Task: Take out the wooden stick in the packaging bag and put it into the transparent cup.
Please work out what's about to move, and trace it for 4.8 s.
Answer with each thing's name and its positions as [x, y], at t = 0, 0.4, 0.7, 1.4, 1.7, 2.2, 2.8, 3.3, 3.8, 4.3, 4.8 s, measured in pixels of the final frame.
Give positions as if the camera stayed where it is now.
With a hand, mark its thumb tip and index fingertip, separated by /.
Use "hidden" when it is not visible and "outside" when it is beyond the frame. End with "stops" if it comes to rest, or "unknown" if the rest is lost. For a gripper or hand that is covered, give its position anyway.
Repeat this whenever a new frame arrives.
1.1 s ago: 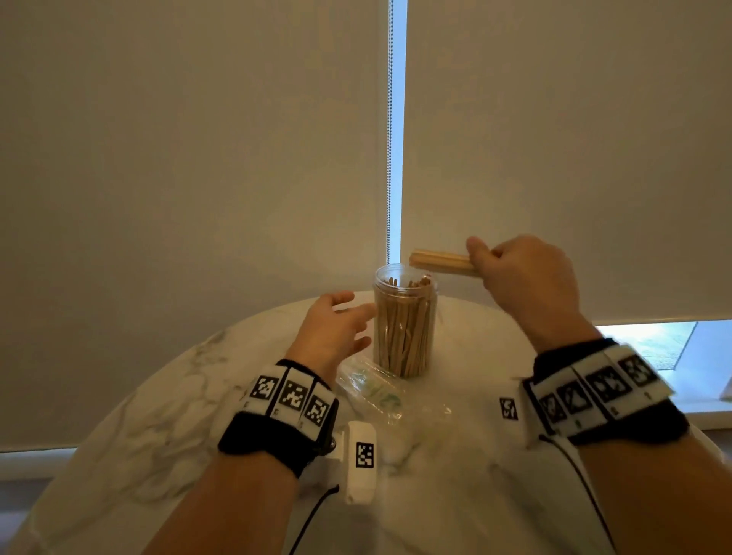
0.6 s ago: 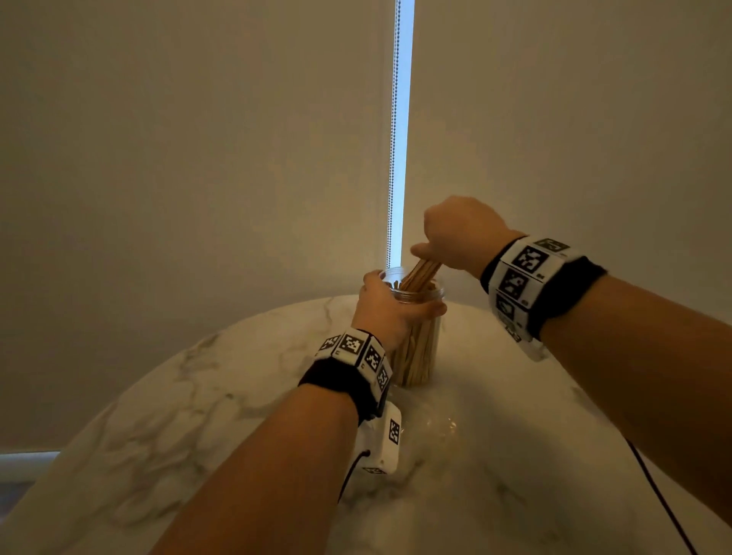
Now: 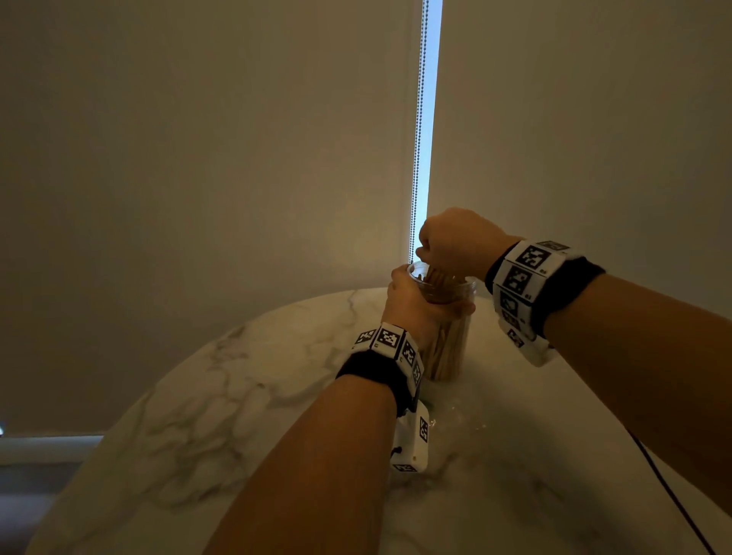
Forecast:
bundle of wooden sticks: [443, 276] [441, 279] [443, 283] [437, 274] [439, 272] [432, 274] [430, 282] [434, 305] [438, 321] [439, 325] [439, 327]
right hand: [422, 245]/[441, 253] [433, 250]/[431, 257] [429, 263]/[429, 266] [442, 252]/[428, 256] [439, 239]/[436, 253] [435, 273]/[431, 273] [432, 271]/[432, 276] [426, 259]/[433, 269] [423, 266]/[424, 267] [414, 266]/[418, 266] [451, 278]/[438, 279]

